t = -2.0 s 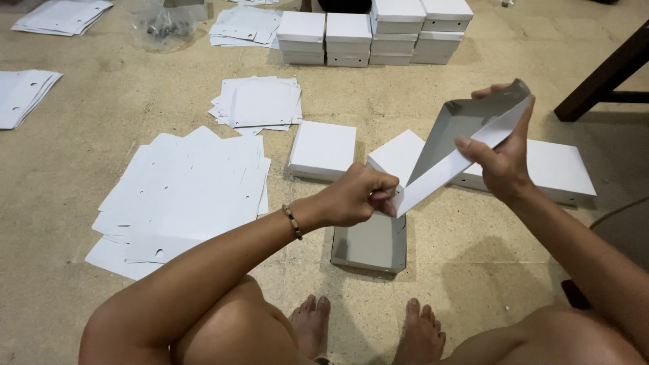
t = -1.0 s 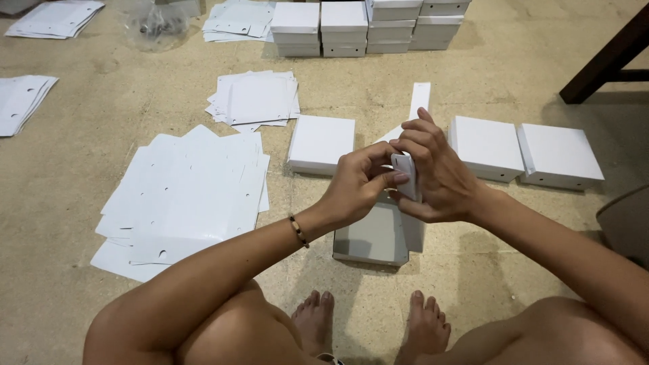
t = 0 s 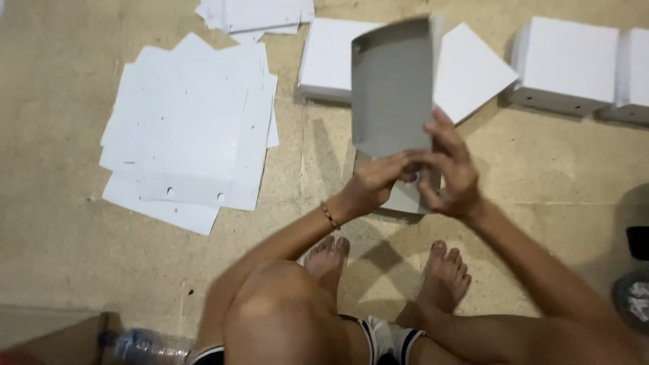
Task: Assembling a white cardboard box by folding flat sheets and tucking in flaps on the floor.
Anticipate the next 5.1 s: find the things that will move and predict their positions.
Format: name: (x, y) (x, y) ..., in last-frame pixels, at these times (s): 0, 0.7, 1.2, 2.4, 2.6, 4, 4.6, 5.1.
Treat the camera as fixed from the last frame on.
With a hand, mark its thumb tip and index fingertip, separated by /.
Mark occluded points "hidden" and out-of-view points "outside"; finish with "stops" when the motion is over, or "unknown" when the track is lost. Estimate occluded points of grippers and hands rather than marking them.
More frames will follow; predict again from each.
white cardboard box lid: (396, 96) (391, 119) (369, 150) (366, 149) (366, 149) (362, 152) (378, 162) (396, 147)
left hand: (405, 169)/(414, 159) (403, 193)/(407, 188) (394, 209)/(395, 204) (392, 197)/(395, 194) (392, 197)/(394, 193) (396, 198)/(394, 195) (407, 203)/(406, 195) (425, 190)/(423, 182)
right hand: (417, 163)/(413, 156) (414, 187)/(419, 184) (405, 197)/(409, 196) (402, 199)/(404, 196) (401, 200)/(402, 197) (401, 208)/(403, 193) (399, 185)/(397, 172) (406, 137)/(402, 154)

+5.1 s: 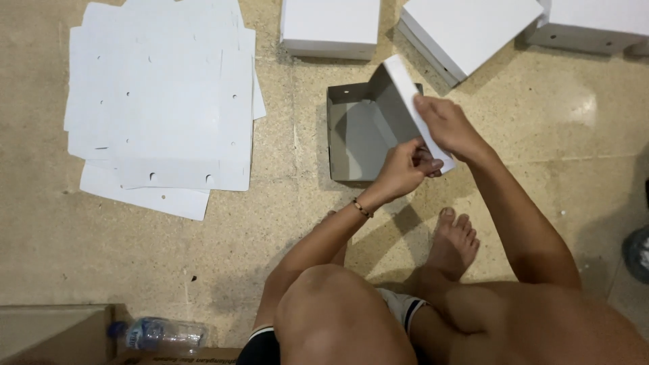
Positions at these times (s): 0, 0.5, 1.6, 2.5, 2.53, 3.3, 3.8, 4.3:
white cardboard box lid: (406, 114) (421, 130) (408, 144) (396, 123) (396, 124) (394, 121) (392, 125) (392, 127)
left hand: (438, 163)/(436, 153) (453, 181)/(448, 183) (345, 176)/(345, 157) (343, 150)/(340, 145) (344, 151)/(339, 145) (343, 152)/(329, 142) (343, 155)/(333, 150) (332, 154)/(334, 146)
right hand: (418, 102)/(412, 121) (426, 91)/(427, 113) (459, 143)/(465, 136) (441, 110)/(450, 109) (441, 111)/(450, 110) (427, 166)/(433, 168) (428, 167)/(432, 170) (430, 167)/(429, 172)

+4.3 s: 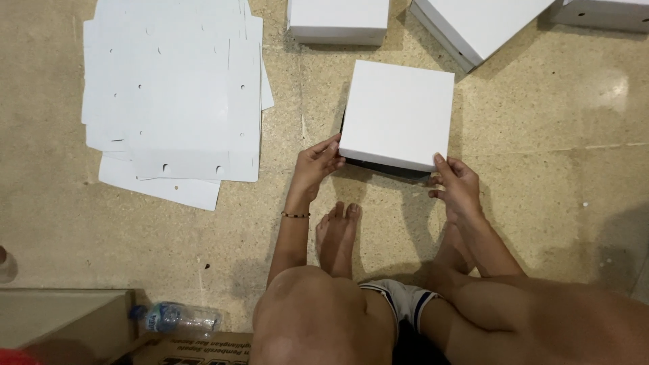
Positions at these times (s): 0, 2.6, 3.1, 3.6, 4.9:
white cardboard box lid: (398, 116) (520, 194) (504, 182) (401, 180) (417, 201)
left hand: (335, 145)/(338, 137) (386, 158)/(378, 131) (377, 147)/(368, 125) (369, 146)/(367, 133) (372, 151)/(379, 142)

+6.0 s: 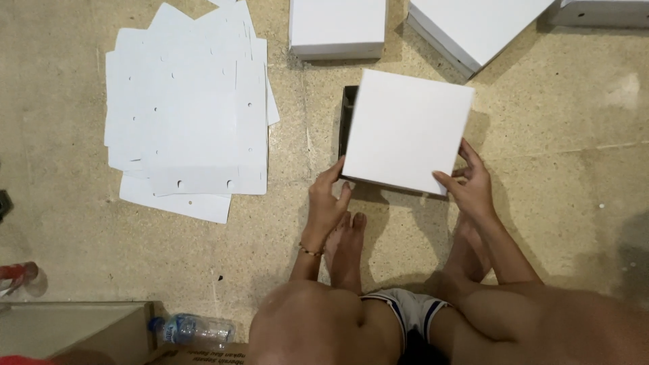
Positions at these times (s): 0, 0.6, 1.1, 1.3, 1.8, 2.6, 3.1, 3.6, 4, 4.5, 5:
white cardboard box lid: (409, 132) (397, 129) (400, 128) (400, 130) (400, 130) (399, 130) (387, 171) (388, 173) (386, 173) (390, 166) (389, 163)
cardboard box base with grey interior: (348, 122) (348, 122) (348, 122) (394, 183) (391, 182) (392, 183) hidden hidden hidden hidden hidden
left hand: (348, 184)/(344, 157) (355, 169)/(337, 156) (351, 166)/(341, 165) (350, 166)/(343, 167) (346, 166)/(340, 166) (360, 100)/(342, 87) (358, 124)/(351, 123) (357, 125)/(351, 126) (354, 124)/(349, 126) (354, 112)/(353, 116) (353, 109)/(354, 114)
right hand: (433, 175)/(463, 141) (427, 158)/(455, 132) (435, 165)/(445, 165) (438, 169)/(444, 171) (438, 171)/(443, 170) (456, 106)/(470, 92) (435, 133)/(435, 127) (436, 136)/(438, 128) (433, 134)/(433, 129) (441, 127)/(438, 125) (468, 92)/(505, 64)

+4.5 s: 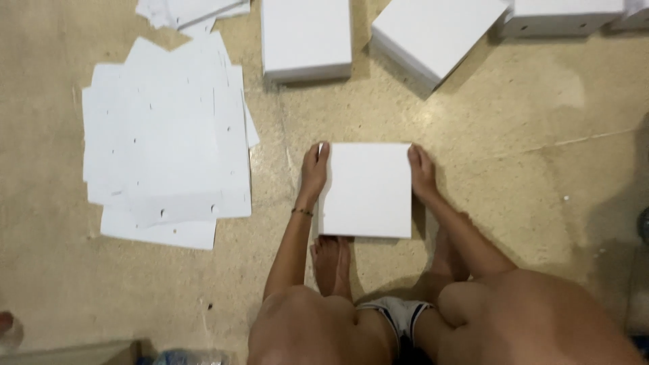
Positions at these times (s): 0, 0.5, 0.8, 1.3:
closed white cardboard box: (436, 32) (436, 32) (431, 18) outside
right hand: (409, 150)/(407, 148) (428, 118)/(457, 92) (434, 82)/(435, 36) (392, 38)/outside

